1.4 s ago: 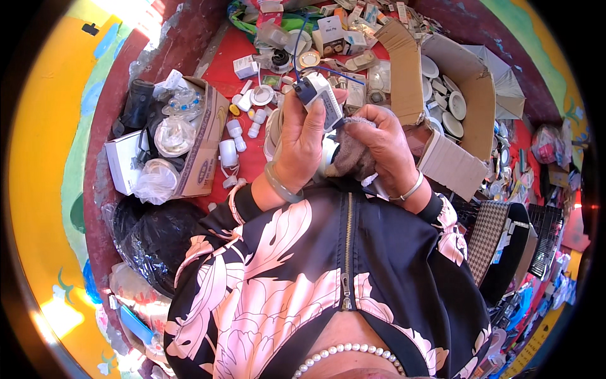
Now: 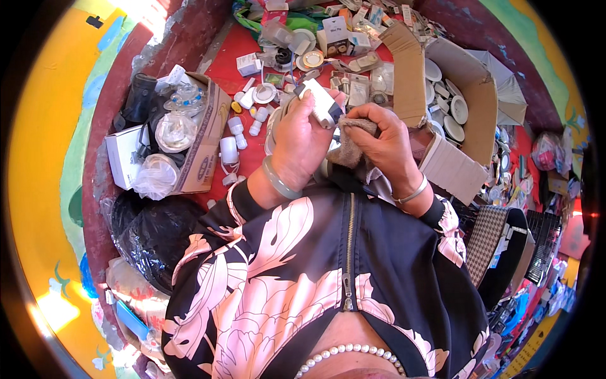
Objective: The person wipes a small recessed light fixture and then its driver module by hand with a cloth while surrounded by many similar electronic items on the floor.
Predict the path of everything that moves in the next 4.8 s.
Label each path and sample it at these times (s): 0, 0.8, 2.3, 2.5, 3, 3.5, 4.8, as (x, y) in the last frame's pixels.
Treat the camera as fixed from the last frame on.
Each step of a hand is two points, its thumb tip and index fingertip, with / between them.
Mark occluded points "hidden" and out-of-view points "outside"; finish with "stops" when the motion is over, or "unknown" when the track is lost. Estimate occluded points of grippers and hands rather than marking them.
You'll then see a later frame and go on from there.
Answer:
small white driver module with wires: (320, 102) (322, 101) (337, 95) (335, 98) (311, 101) (307, 114) (315, 98)
grey-brown wiping cloth: (351, 142) (358, 144) (335, 126) (341, 120) (345, 149) (358, 111) (374, 177)
left hand: (305, 92)/(323, 87) (308, 92)/(322, 85) (324, 102)/(350, 91) (333, 106)/(355, 92) (293, 88)/(318, 84) (280, 87)/(324, 99) (308, 96)/(316, 89)
right hand: (350, 128)/(351, 118) (361, 121)/(360, 116) (343, 132)/(339, 106) (352, 123)/(347, 96) (363, 150)/(343, 134) (370, 114)/(371, 83) (366, 161)/(369, 145)

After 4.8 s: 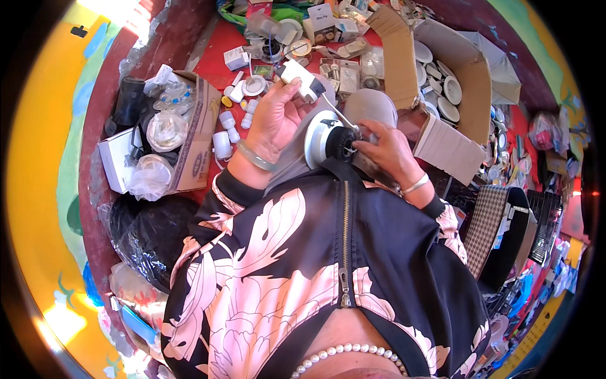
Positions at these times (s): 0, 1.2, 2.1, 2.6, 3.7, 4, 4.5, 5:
round white recessed LED light with black heat sink: (331, 141) (328, 132) (336, 1) outside outside outside (348, 5) (338, 8)
grey-brown wiping cloth: (369, 159) (365, 139) (408, 75) (402, 5) (418, 23) (337, 11) (388, 35) (336, 20)
left hand: (295, 80)/(303, 73) (333, 158)/(321, 101) (343, 62)/(316, 4) (340, 22)/outside (347, 33)/outside (351, 38)/(336, 3) (352, 38)/(334, 12) (346, 34)/(332, 16)
right hand: (359, 143)/(362, 127) (340, 104)/(354, 107) (416, 20)/(403, 34) outside (447, 16)/(434, 2) (343, 20)/outside (406, 18)/(396, 10) (344, 20)/(340, 10)

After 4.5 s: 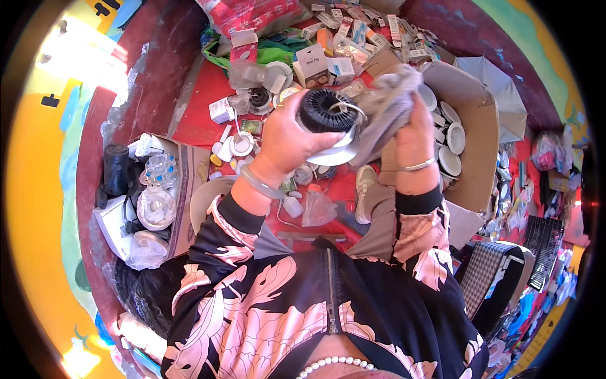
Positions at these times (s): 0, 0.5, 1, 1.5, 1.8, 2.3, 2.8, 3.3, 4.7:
round white recessed LED light with black heat sink: (328, 121) (316, 123) (310, 103) (309, 100) (309, 100) (312, 98) (312, 105) (300, 95) (306, 97)
grey-brown wiping cloth: (386, 109) (317, 114) (416, 102) (340, 130) (336, 111) (326, 122) (345, 127) (394, 95) (354, 136)
left hand: (338, 138)/(317, 94) (331, 132)/(314, 97) (328, 118)/(292, 76) (327, 121)/(294, 78) (329, 122)/(296, 75) (328, 119)/(297, 76) (330, 122)/(298, 79) (302, 97)/(287, 80) (322, 115)/(284, 77)
right hand: (411, 84)/(399, 73) (328, 113)/(323, 96) (445, 82)/(433, 66) (337, 116)/(338, 106) (353, 111)/(348, 104) (355, 111)/(348, 99) (368, 108)/(359, 99) (420, 87)/(422, 70) (363, 108)/(355, 97)

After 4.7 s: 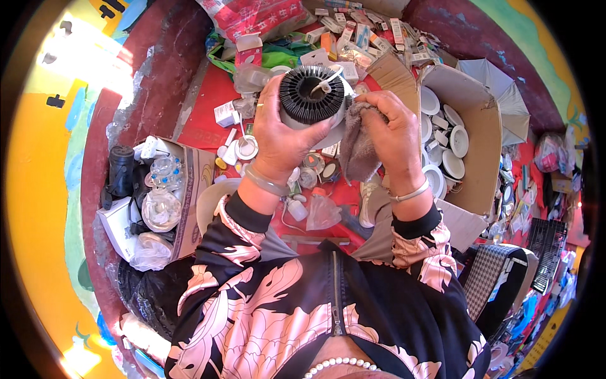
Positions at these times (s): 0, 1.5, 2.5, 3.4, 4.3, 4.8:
round white recessed LED light with black heat sink: (312, 101) (308, 97) (305, 96) (320, 102) (322, 118) (318, 112)
grey-brown wiping cloth: (359, 140) (375, 135) (350, 151) (362, 154) (361, 153) (346, 150)
left hand: (328, 119)/(291, 81) (324, 112)/(289, 76) (323, 109)/(289, 75) (331, 125)/(296, 75) (326, 135)/(319, 91) (325, 127)/(311, 88)
right hand: (367, 113)/(360, 101) (385, 118)/(373, 109) (379, 123)/(378, 116) (371, 109)/(369, 98) (377, 119)/(368, 113) (363, 126)/(358, 110)

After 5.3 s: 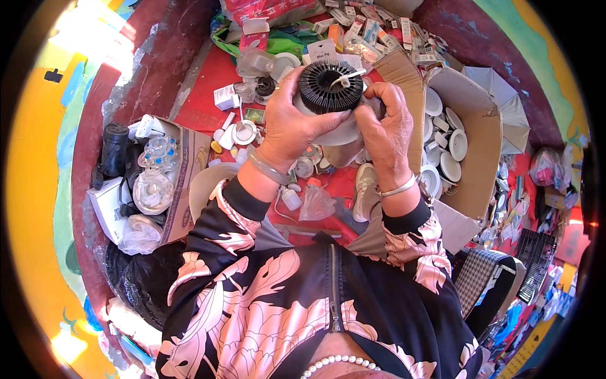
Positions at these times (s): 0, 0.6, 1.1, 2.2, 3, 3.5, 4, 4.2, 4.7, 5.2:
round white recessed LED light with black heat sink: (330, 95) (334, 96) (336, 94) (322, 81) (318, 81) (322, 81) (315, 69) (302, 66) (295, 65) (301, 73)
grey-brown wiping cloth: (352, 142) (354, 141) (351, 144) (342, 141) (376, 121) (353, 138) (345, 138) (328, 132) (330, 151) (338, 102)
left hand: (346, 115)/(317, 70) (347, 118)/(311, 70) (348, 117)/(318, 68) (341, 103)/(297, 65) (335, 100)/(292, 59) (337, 104)/(298, 57) (337, 97)/(294, 50) (325, 84)/(281, 45) (306, 67)/(279, 48) (303, 65)/(297, 60)
right hand: (363, 107)/(368, 95) (366, 112)/(370, 100) (372, 109)/(376, 99) (359, 98)/(366, 96) (387, 85)/(386, 81) (371, 96)/(368, 80) (367, 92)/(360, 76) (351, 98)/(347, 78) (345, 113)/(334, 96) (351, 96)/(340, 70)

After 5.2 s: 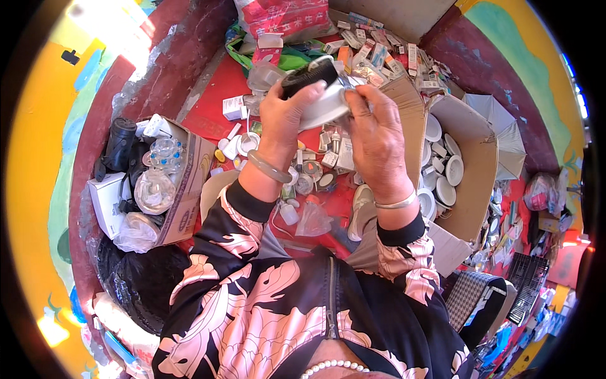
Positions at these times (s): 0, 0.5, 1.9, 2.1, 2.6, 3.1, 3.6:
round white recessed LED light with black heat sink: (316, 93) (360, 106) (360, 135) (341, 103) (353, 95) (308, 75) (314, 76)
grey-brown wiping cloth: (348, 123) (372, 147) (364, 153) (376, 139) (329, 117) (361, 105) (382, 153)
left hand: (319, 86)/(312, 80) (298, 71)/(328, 81) (347, 123)/(358, 107) (303, 87)/(329, 80) (299, 88)/(334, 87) (245, 69)/(291, 53) (249, 79)/(289, 52)
right hand: (360, 118)/(354, 94) (401, 111)/(401, 106) (385, 110)/(384, 97) (415, 101)/(412, 93) (336, 115)/(338, 95) (372, 130)/(365, 128) (385, 110)/(380, 101)

